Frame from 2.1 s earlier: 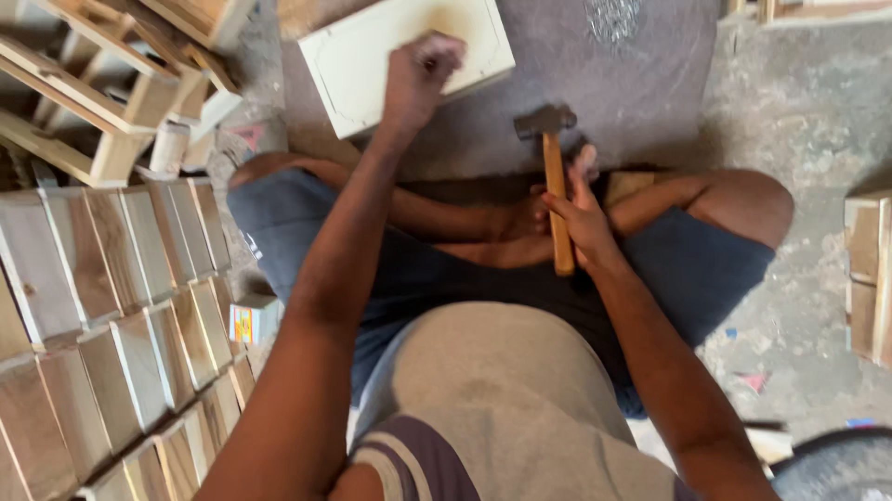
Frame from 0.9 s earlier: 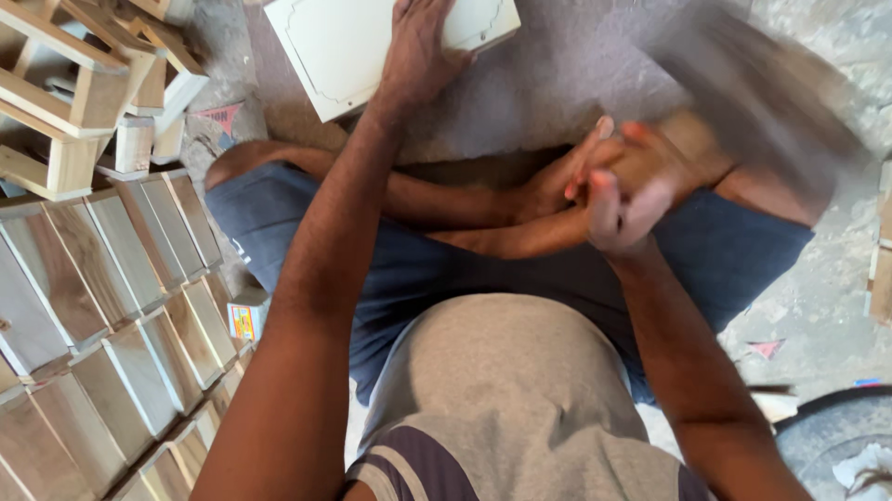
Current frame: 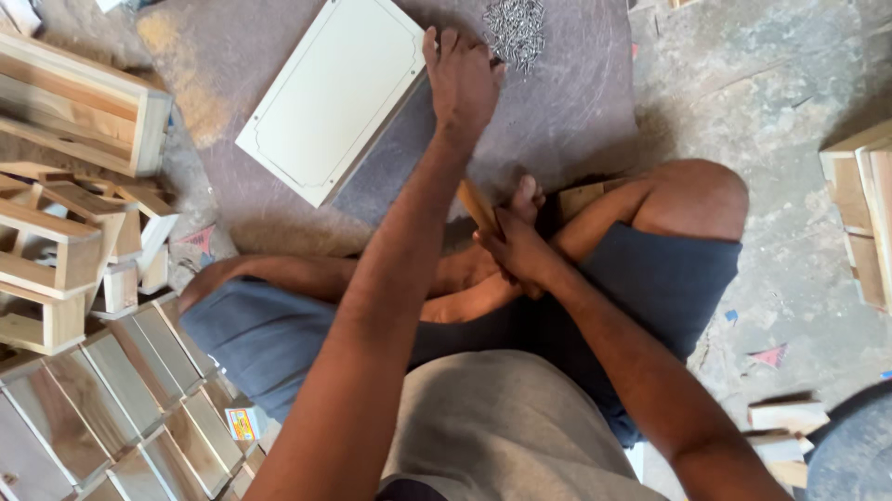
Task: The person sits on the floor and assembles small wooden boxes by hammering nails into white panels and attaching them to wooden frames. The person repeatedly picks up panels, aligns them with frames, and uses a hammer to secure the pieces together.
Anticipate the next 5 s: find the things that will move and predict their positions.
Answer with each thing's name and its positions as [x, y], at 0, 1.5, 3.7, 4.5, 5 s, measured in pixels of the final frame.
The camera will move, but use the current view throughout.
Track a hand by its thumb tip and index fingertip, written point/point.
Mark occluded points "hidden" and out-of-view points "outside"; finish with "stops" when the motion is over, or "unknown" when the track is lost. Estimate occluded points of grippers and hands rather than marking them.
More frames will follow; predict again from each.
wooden-handled hammer: [477, 209] [436, 207] [406, 219] [439, 185] [481, 239]
wooden box with white panel: [339, 100] [348, 102] [363, 108] [358, 88] [379, 95]
left hand: [498, 71]/[485, 59] [342, 164]/[338, 160] [349, 177]/[299, 113] [349, 181]/[291, 116] [369, 200]/[317, 107]
right hand: [476, 232]/[487, 230] [468, 232]/[484, 223] [451, 246]/[463, 237] [482, 224]/[492, 219] [487, 245]/[505, 239]

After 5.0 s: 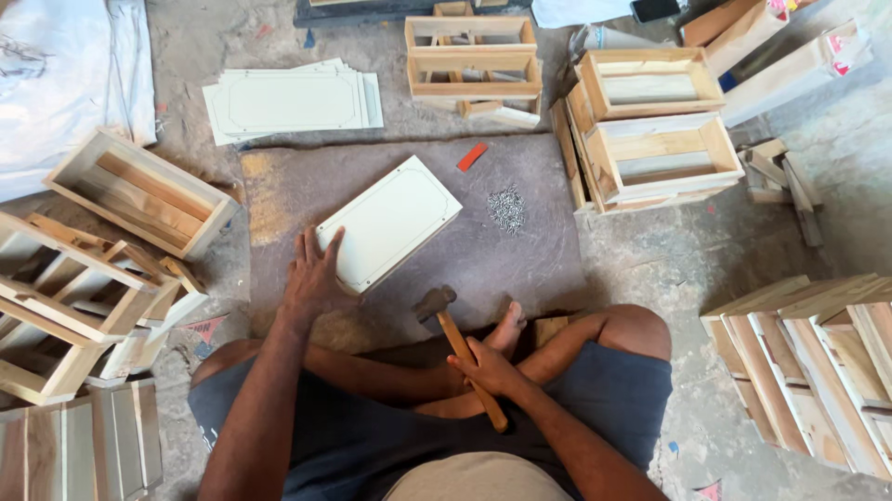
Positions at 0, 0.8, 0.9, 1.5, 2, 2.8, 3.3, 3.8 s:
wooden-handled hammer: [454, 341] [453, 336] [455, 337] [453, 336] [452, 337] [456, 343] [474, 388] [474, 388]
wooden box with white panel: [387, 225] [381, 224] [383, 223] [380, 222] [381, 223] [383, 228] [552, 335] outside
left hand: [360, 303]/[339, 225] [392, 273]/[372, 210] [393, 273]/[373, 210] [393, 272]/[373, 209] [393, 272]/[373, 210] [399, 275]/[372, 208] [438, 390]/[439, 344] [383, 346]/[382, 321]
right hand: [452, 357]/[464, 356] [449, 354]/[461, 353] [449, 354]/[461, 354] [448, 353]/[458, 353] [445, 353]/[454, 354] [456, 338]/[466, 310] [591, 357]/[595, 328] outside

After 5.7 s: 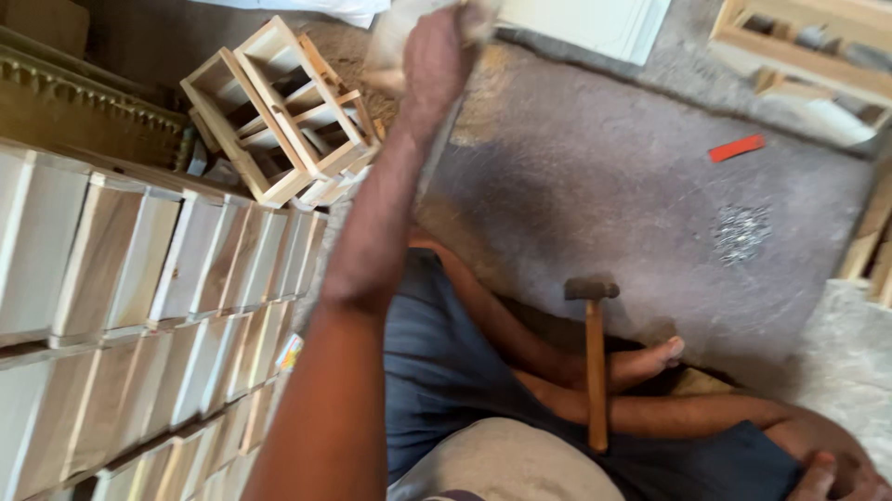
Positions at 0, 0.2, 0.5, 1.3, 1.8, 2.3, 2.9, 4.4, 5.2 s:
wooden-handled hammer: [595, 345] [595, 345] [595, 345] [662, 371] outside outside [666, 367] [678, 401] [618, 96]
open wooden box: [425, 63] [600, 134] [591, 240] [628, 199] [628, 199] [628, 199] [628, 199] [615, 169] [591, 146]
left hand: [490, 45]/[476, 26] [649, 152]/[635, 122] [692, 275]/[703, 257] [556, 321]/[568, 300] [612, 394]/[642, 372] [575, 447]/[605, 415] [555, 327]/[568, 305] [601, 142]/[593, 112] [549, 144]/[532, 106]

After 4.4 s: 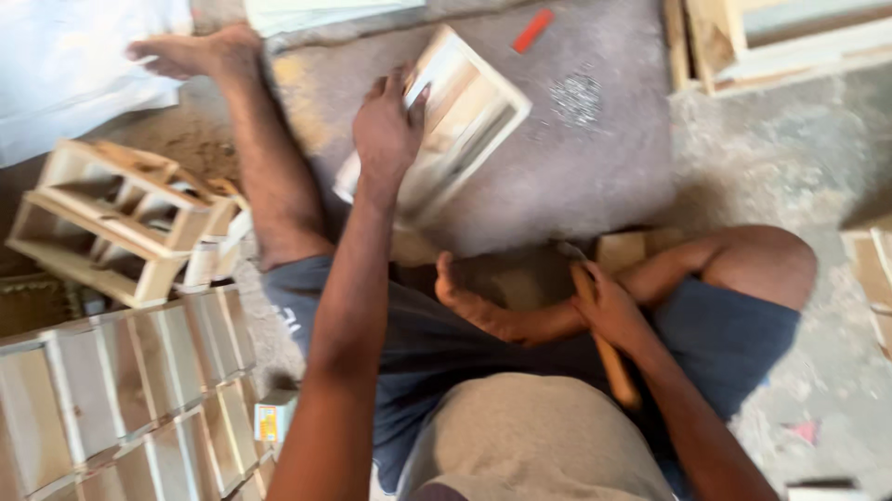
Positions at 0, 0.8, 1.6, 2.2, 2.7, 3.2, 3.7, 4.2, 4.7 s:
wooden-handled hammer: [595, 313] [375, 74] [517, 56] [596, 237] [558, 206] [544, 242] [559, 237] stops
open wooden box: [435, 128] [395, 124] [407, 135] [417, 146] [422, 168] [399, 175] [417, 159] stops
left hand: [424, 102]/[404, 75] [366, 131]/[327, 103] [375, 145]/[339, 119] [435, 114]/[435, 84] [466, 176]/[441, 128] [437, 171]/[414, 121] [440, 140]/[414, 97] [470, 168]/[452, 124] [479, 170]/[448, 128]
right hand: [568, 293]/[581, 250] [410, 101]/[422, 56] [514, 120]/[518, 34] [576, 286]/[607, 243] [551, 247]/[576, 213] [536, 273]/[552, 241] [757, 125]/outside [621, 265]/[660, 245] [532, 164]/[543, 123]

